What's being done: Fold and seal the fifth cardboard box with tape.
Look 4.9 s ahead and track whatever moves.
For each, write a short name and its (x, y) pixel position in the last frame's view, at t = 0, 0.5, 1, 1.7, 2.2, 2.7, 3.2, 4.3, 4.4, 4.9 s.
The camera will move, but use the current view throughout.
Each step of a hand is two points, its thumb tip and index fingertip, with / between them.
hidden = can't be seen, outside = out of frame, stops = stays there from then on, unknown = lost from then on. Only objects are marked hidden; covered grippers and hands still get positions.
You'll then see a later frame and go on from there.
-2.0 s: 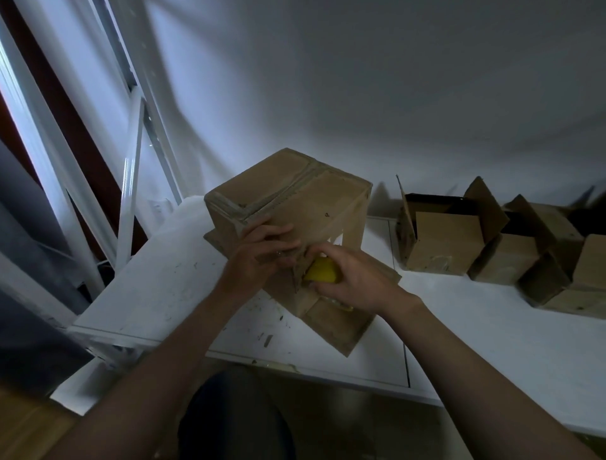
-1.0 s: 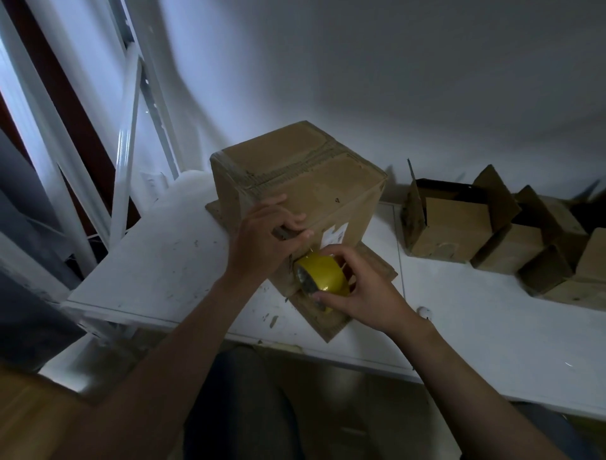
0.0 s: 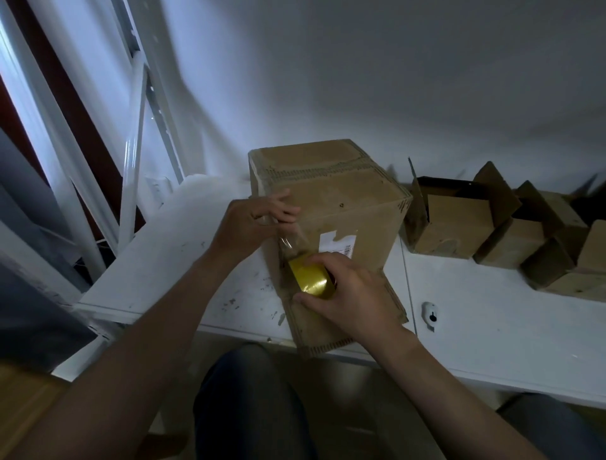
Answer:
yellow tape roll: (312, 276) (312, 283) (309, 291) (307, 294) (307, 298) (310, 303) (310, 309) (337, 313) (326, 313) (287, 305)
small white box cutter: (430, 315) (430, 315) (437, 314) (446, 314) (341, 249) (289, 265) (335, 258) (449, 321) stops
left hand: (291, 230)/(289, 216) (270, 261)/(262, 260) (312, 270)/(285, 268) (296, 267)/(279, 269) (296, 267)/(286, 264) (296, 270)/(291, 267) (299, 278)/(298, 272) (334, 293)/(330, 275) (320, 295)/(316, 277) (279, 285)/(274, 271)
right hand: (296, 297)/(304, 263) (300, 311)/(306, 272) (419, 299)/(399, 290) (438, 316)/(436, 309) (324, 256)/(314, 241) (291, 268)/(282, 260) (339, 261)/(325, 254) (412, 249)/(407, 226) (383, 235)/(375, 203) (282, 233)/(270, 217)

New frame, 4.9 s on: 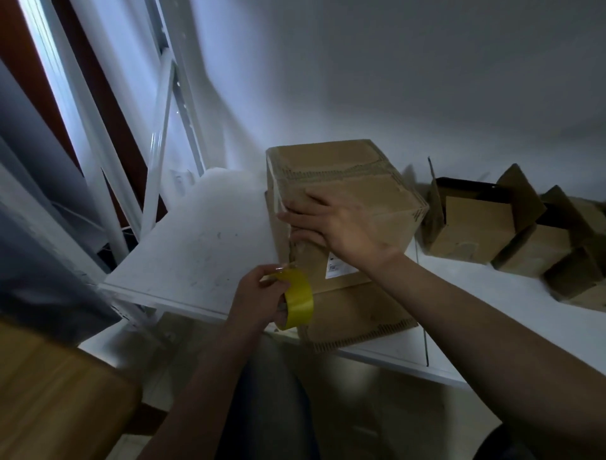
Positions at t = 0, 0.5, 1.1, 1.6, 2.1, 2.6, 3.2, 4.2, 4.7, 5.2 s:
large cardboard box with white label: (341, 216) (341, 216) (341, 217) (340, 222) (340, 238) (345, 231) (353, 224) (347, 214) (357, 217) (426, 231)
yellow tape roll: (294, 298) (290, 298) (300, 299) (335, 277) (305, 270) (298, 236) (315, 246) (256, 185) (307, 188) (438, 116)
left hand: (287, 278)/(284, 264) (286, 280)/(284, 266) (298, 280)/(294, 265) (330, 262)/(321, 243) (299, 248)/(290, 231) (295, 216)/(287, 196) (362, 256)/(325, 224) (291, 208)/(270, 161) (315, 171)/(310, 144) (416, 93)/(422, 84)
right hand: (293, 228)/(282, 211) (290, 244)/(286, 202) (309, 233)/(299, 214) (401, 203)/(400, 186) (393, 231)/(398, 244) (382, 213)/(373, 223) (410, 217)/(404, 182) (395, 233)/(405, 206) (382, 212)/(394, 192) (413, 123)/(461, 77)

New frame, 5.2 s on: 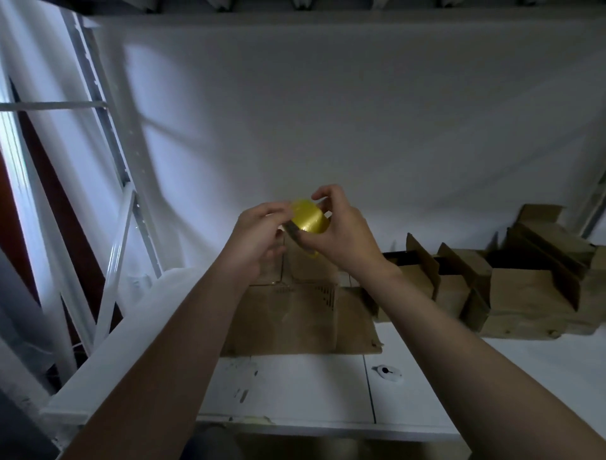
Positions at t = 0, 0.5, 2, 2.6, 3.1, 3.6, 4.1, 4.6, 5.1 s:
yellow tape roll: (306, 220) (312, 232) (313, 279) (323, 291) (340, 292) (358, 283) (367, 281) (361, 281) (354, 285)
left hand: (289, 209)/(294, 203) (292, 217)/(294, 214) (230, 244)/(232, 242) (210, 251)/(209, 251) (198, 255)/(195, 252) (190, 266)/(187, 263) (196, 277)/(195, 278) (204, 278)/(202, 279) (221, 282)/(221, 280)
right hand: (289, 227)/(312, 198) (304, 245)/(310, 215) (310, 280)/(313, 257) (309, 295)/(316, 273) (325, 299)/(324, 279) (350, 294)/(344, 273) (360, 294)/(355, 278) (353, 293)/(345, 283) (349, 299)/(342, 284)

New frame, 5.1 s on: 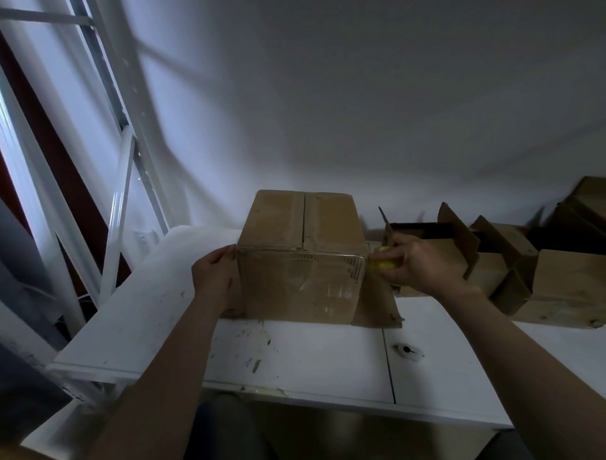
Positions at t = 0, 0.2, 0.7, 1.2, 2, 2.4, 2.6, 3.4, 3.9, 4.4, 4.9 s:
large cardboard box with white label: (300, 258) (300, 257) (282, 270) (280, 269) (281, 265) (282, 267) (281, 268) (283, 267) (281, 267) (277, 265) (276, 265)
yellow tape roll: (384, 260) (381, 261) (367, 275) (366, 278) (369, 278) (369, 278) (368, 277) (366, 277) (366, 276) (376, 277) (376, 277)
left hand: (234, 247)/(233, 245) (234, 247)/(236, 246) (207, 265)/(214, 264) (181, 254)/(207, 259) (369, 287)/(349, 248) (329, 258)/(315, 230) (310, 246)/(297, 224) (234, 229)/(229, 214) (309, 264)/(299, 233) (289, 275)/(264, 224) (253, 259)/(220, 230)
right hand: (378, 275)/(370, 258) (373, 277)/(366, 257) (360, 289)/(352, 270) (358, 291)/(352, 269) (359, 288)/(352, 268) (359, 291)/(352, 269) (359, 291)/(351, 269) (356, 292)/(349, 271) (355, 274)/(352, 266) (286, 253)/(284, 235) (282, 260)/(282, 238)

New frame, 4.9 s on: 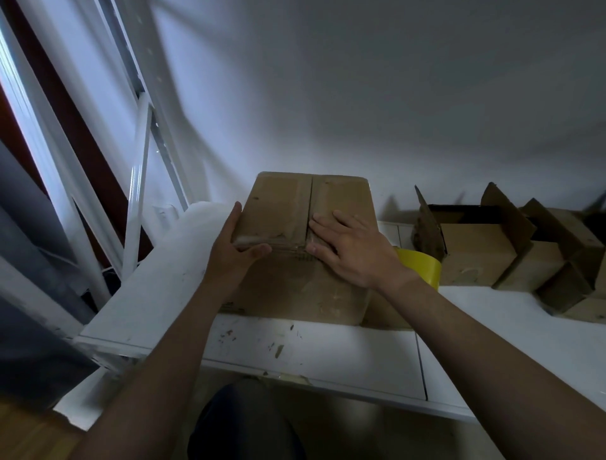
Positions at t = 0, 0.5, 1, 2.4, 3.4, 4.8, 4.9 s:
large cardboard box with white label: (303, 249) (302, 251) (302, 250) (302, 242) (284, 241) (317, 243) (317, 244)
yellow tape roll: (419, 269) (419, 269) (419, 269) (428, 270) (355, 301) (316, 322) (315, 326)
left hand: (278, 243)/(242, 209) (251, 231)/(244, 231) (250, 227)/(221, 209) (394, 252)/(368, 230) (327, 268)/(313, 239) (296, 275)/(299, 240) (296, 273)/(299, 240)
right hand: (311, 244)/(310, 219) (309, 244)/(310, 220) (318, 251)/(312, 222) (412, 276)/(417, 245) (337, 300)/(344, 274) (298, 328)/(306, 289) (296, 327)/(305, 290)

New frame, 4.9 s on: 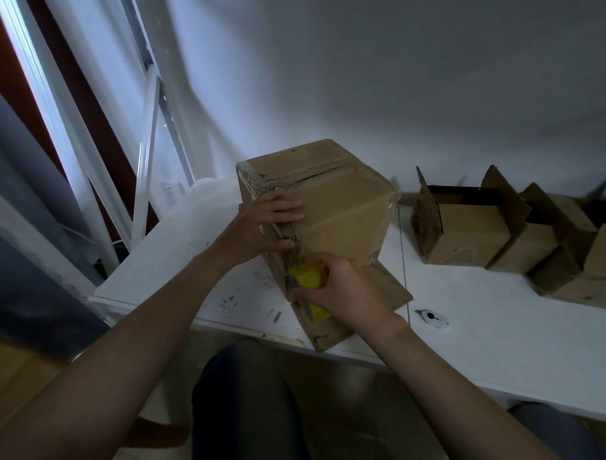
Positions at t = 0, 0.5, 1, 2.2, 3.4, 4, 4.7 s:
yellow tape roll: (311, 286) (313, 282) (317, 282) (326, 285) (325, 286) (324, 289) (320, 304)
small white box cutter: (433, 318) (433, 318) (433, 318) (435, 313) (310, 242) (299, 251) (355, 256)
left hand: (296, 241)/(300, 211) (295, 251)/(300, 213) (282, 243)/(271, 213) (317, 261)/(287, 256) (313, 258)/(303, 255) (311, 260)/(305, 255) (315, 274)/(303, 267)
right hand: (293, 288)/(303, 256) (287, 283)/(292, 250) (295, 287)/(318, 244) (430, 321)/(437, 318) (305, 245)/(300, 235) (294, 250)/(291, 245) (351, 257)/(355, 252)

